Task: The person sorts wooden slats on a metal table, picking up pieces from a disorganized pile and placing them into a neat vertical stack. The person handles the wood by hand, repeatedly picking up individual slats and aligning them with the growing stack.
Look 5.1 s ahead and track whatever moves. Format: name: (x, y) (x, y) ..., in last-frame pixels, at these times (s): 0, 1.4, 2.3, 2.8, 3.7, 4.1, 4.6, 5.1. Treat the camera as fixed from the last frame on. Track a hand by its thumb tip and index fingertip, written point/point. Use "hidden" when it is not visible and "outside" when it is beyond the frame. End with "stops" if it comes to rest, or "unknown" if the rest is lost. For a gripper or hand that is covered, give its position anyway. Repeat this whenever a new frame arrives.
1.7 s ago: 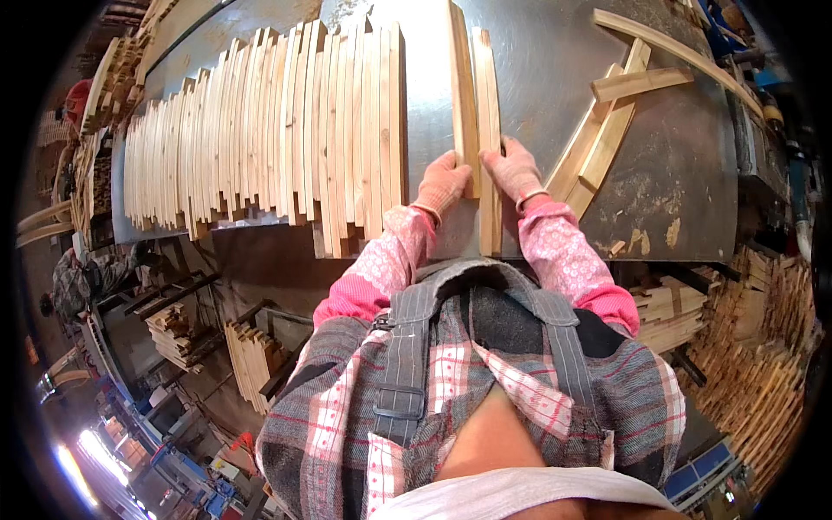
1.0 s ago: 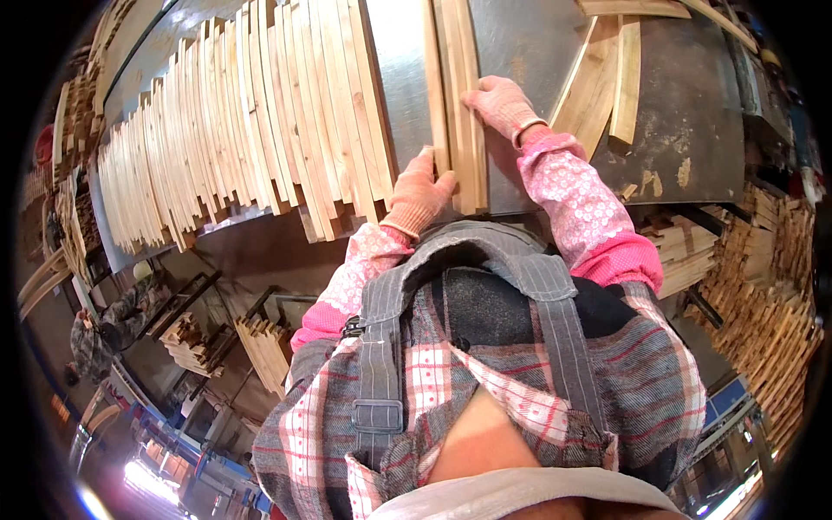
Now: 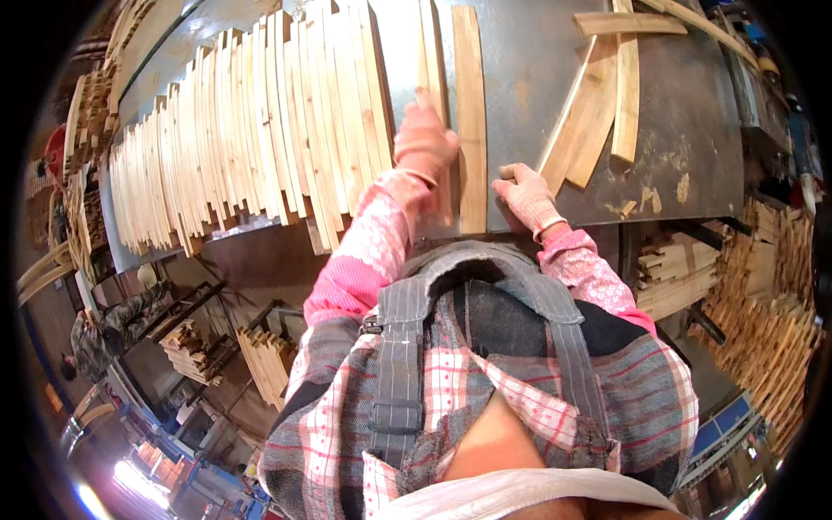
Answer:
pale wooden slat: (433, 104) (399, 107) (400, 97) (400, 97) (400, 97) (400, 97) hidden hidden
curved wooden slat: (471, 117) (529, 98) (526, 85) (506, 89) hidden hidden hidden hidden
long wooden slat: hidden hidden outside outside outside outside (426, 63) hidden
left hand: (450, 135)/(413, 96) (416, 125)/(398, 91) (420, 126)/(400, 93) (421, 124)/(403, 92) (415, 138)/(397, 108) (411, 144)/(395, 112) (423, 89)/(402, 56) outside
right hand: (495, 184)/(504, 174) (567, 159)/(533, 157) (566, 152)/(522, 155) (533, 161)/(526, 165) outside (475, 14)/(481, 17) (471, 129)/(481, 104) (580, 108)/(615, 95)

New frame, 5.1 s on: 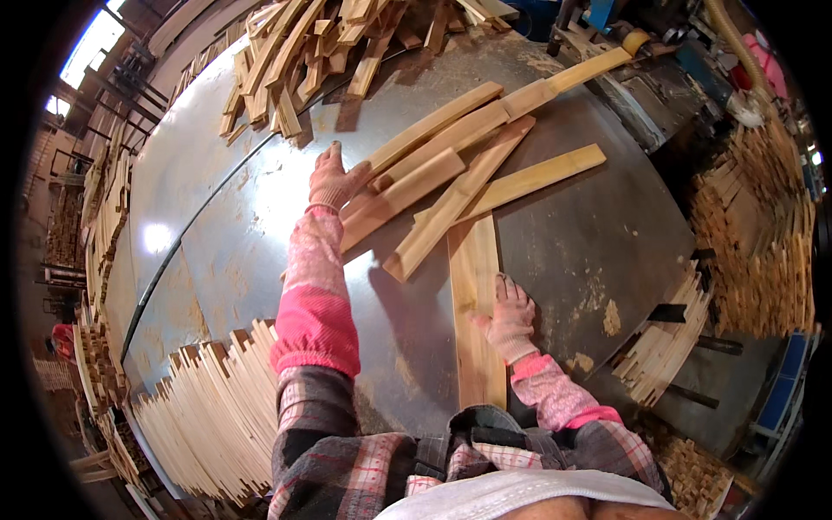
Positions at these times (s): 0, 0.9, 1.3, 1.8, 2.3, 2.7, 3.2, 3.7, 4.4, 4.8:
straight wooden slat: (422, 130) (354, 317) (351, 361) (364, 338) (323, 379) (341, 379) (354, 399) (346, 389) (269, 432) hidden
bunch of wooden slats: (397, 198) (397, 198) (397, 198) (438, 312) (399, 335) (372, 367) (378, 381) (363, 380) (279, 428) (233, 423)
flat wooden slat: hidden (434, 277) (439, 315) (437, 355) (377, 393) (365, 384) (371, 402) (350, 402) (278, 437) (236, 421)
left hand: (367, 162)/(337, 146) (374, 371)/(392, 361) (389, 410)/(396, 397) (438, 406)/(417, 393) (407, 457)/(403, 442) (407, 445)/(390, 438) (356, 488)/(339, 485) (393, 490)/(364, 484) (310, 498)/(298, 492) (271, 434)/(257, 430)
right hand: (472, 318)/(500, 275) (481, 298)/(472, 300) (470, 346)/(473, 337) (447, 401)/(463, 385) (428, 414)/(431, 405) (415, 425)/(424, 408) (367, 372)/(381, 361) (349, 385)/(373, 367) (281, 425)/(295, 411) (252, 425)/(260, 417)

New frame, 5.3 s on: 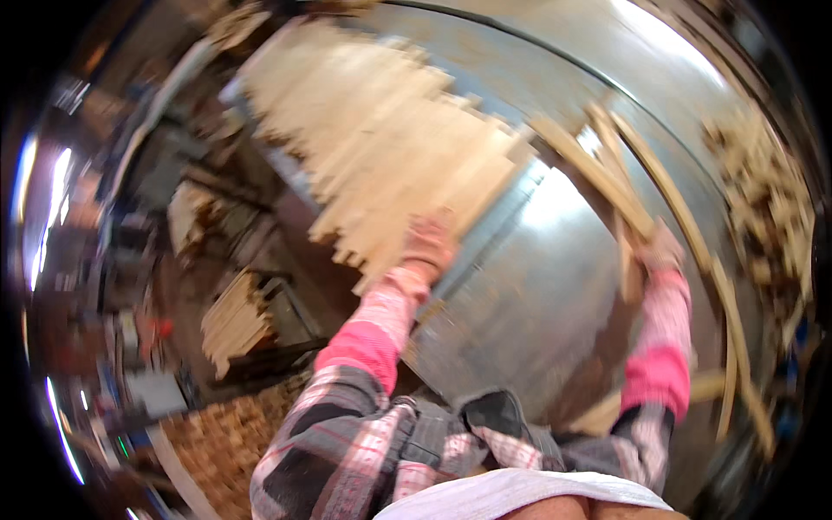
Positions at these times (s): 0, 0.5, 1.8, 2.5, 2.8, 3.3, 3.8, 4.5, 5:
pair of wide wooden slats: (605, 413) (605, 413) (605, 413) (605, 413) (605, 413) (619, 397) (614, 350) (595, 369) (583, 376)
yellowish wooden slat: (695, 387) (695, 387) (695, 387) (693, 381) (671, 415) (632, 420) (635, 405) (615, 370) (606, 387)
tan wooden slat: (621, 221) (616, 219) (533, 304) (464, 235) (490, 239) hidden hidden hidden hidden
thick wooden slat: (594, 178) (638, 212) (539, 312) (474, 244) (498, 247) hidden hidden hidden hidden
left hand: (458, 249)/(447, 219) (444, 244)/(437, 209) (526, 319)/(512, 271) (443, 268)/(444, 237) (544, 344)/(556, 311) (569, 430)/(600, 399) (557, 377)/(579, 335) (523, 409)/(546, 377) (535, 392)/(529, 377)
right hand: (636, 242)/(653, 226) (624, 299)/(639, 296) (465, 379)/(462, 367) (656, 379)/(669, 396) (627, 438)/(637, 432) (564, 459)/(592, 447) (561, 439)/(576, 421) (547, 394)/(535, 393) (541, 405)/(544, 399)

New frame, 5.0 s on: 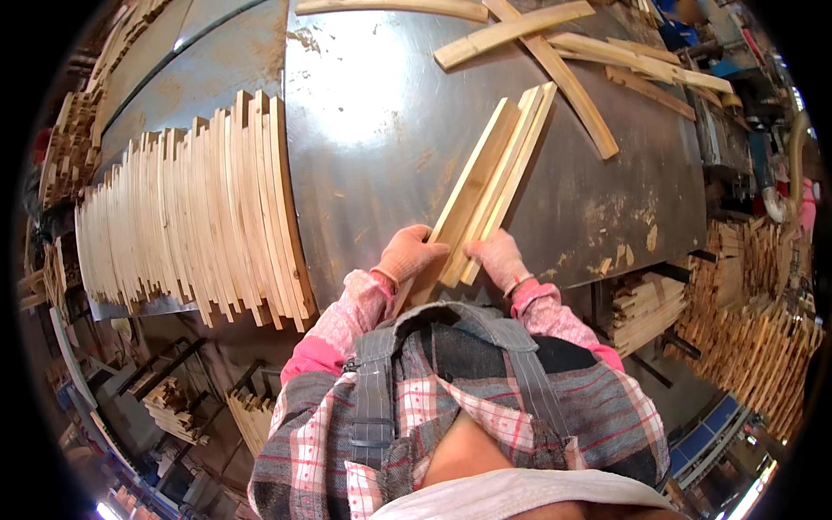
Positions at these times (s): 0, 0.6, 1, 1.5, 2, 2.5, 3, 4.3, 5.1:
pair of wide wooden slats: (465, 195) (339, 180) (287, 179) (290, 174) (290, 174) hidden hidden hidden hidden
yellowish wooden slat: (501, 182) (353, 181) (300, 164) (305, 167) (305, 167) hidden hidden hidden hidden
long knotted wooden slat: (390, 5) (390, 5) (390, 5) (390, 5) (390, 5) (390, 5) (386, 26) (530, 197) (530, 197)
curved wooden slat: (566, 78) (566, 78) (566, 78) (520, 34) (509, 40) (353, 123) (356, 121) (381, 171) (327, 179)
small bunch of pale slats: (514, 32) (514, 32) (514, 32) (490, 31) outside outside outside (472, 45) (467, 78)
left hand: (446, 245)/(433, 239) (357, 202)/(324, 183) (315, 215)/(281, 197) (311, 221)/(283, 203) (313, 208)/(278, 187) (392, 166)/(352, 149) (383, 174)/(355, 150) (390, 170)/(355, 149) (343, 208)/(313, 191)
right hand: (467, 249)/(469, 241) (461, 191)/(469, 168) (538, 70)/(540, 43) (509, 35)/(513, 33) (532, 99)/(546, 74) (374, 103)/(381, 92) (418, 42)/(431, 30) (533, 107)/(549, 66) (483, 126)/(476, 121)

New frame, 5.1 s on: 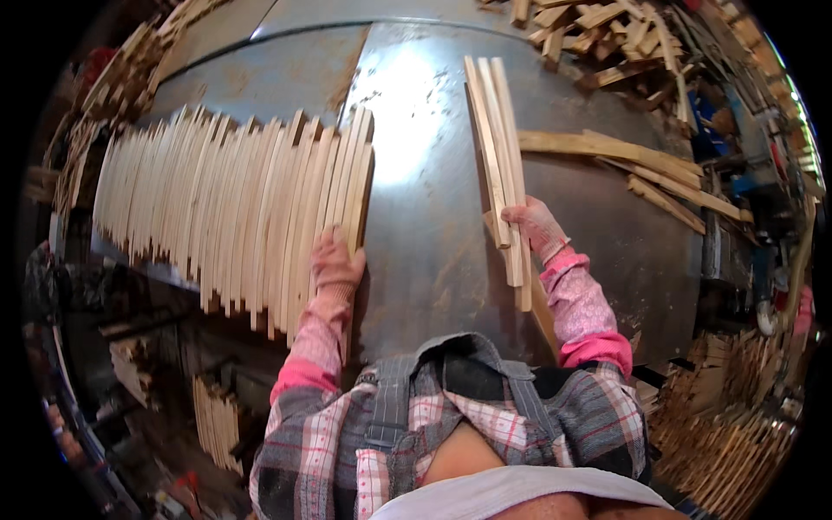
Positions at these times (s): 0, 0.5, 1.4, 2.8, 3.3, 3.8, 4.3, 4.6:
long knotted wooden slat: (537, 305) (537, 305) (514, 252) hidden hidden hidden hidden hidden
small bunch of pale slats: (501, 169) (399, 239) (374, 245) (382, 237) (382, 237) (382, 237) hidden hidden
wide orange-toned slat: (611, 147) (611, 147) (611, 147) (515, 162) (507, 211) (553, 106) hidden hidden
flat wooden slat: hidden hidden hidden (555, 89) (555, 89) (555, 89) (550, 96) (549, 114)
flat wooden slat: hidden hidden hidden (575, 141) (575, 141) (575, 141) (575, 141) (584, 158)
left hand: (360, 251)/(338, 227) (393, 251)/(369, 229) (384, 271)/(370, 239) (394, 253)/(379, 220) (390, 249)/(374, 217) (388, 255)/(371, 223) (376, 262)/(363, 227) (373, 260)/(359, 224)
right hand: (503, 213)/(498, 206) (419, 292)/(405, 280) (499, 287)/(521, 258) (518, 158)/(518, 162) (510, 199)/(507, 203) (544, 167)/(541, 163) (533, 99)/(545, 91) (508, 126)/(520, 117)

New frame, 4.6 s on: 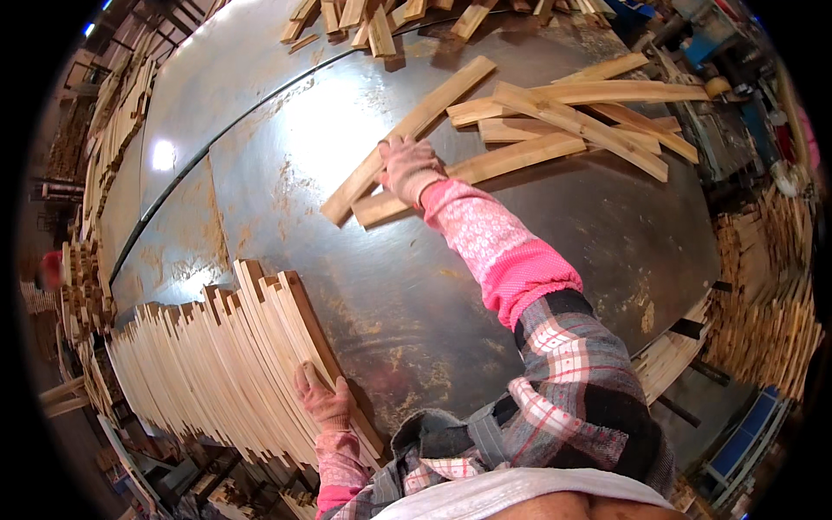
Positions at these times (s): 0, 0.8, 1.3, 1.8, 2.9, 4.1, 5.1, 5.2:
flat wooden slat: (406, 136) (421, 202) (498, 278) (487, 272) (323, 368) hidden hidden hidden
flat wooden slat: (474, 169) (514, 225) (560, 245) (497, 289) (340, 408) hidden hidden hidden
long curved wooden slat: hidden hidden hidden hidden (428, 129) (405, 231) (376, 372) (368, 378)
pale curved wooden slat: hidden hidden hidden hidden (565, 148) (533, 232) (520, 250) (488, 249)
left hand: (338, 382)/(306, 362) (336, 379)/(305, 362) (336, 368)/(305, 352) (338, 360)/(306, 343) (369, 340)/(336, 322) (403, 251)/(415, 246) (385, 373)/(379, 372) (380, 381)/(359, 374)
right hand: (379, 173)/(388, 150) (399, 282)/(399, 263) (537, 271)/(574, 244) (491, 318)/(521, 274) (473, 251)/(476, 219) (545, 211)/(550, 167) (580, 243)/(577, 211) (567, 256)/(564, 234)

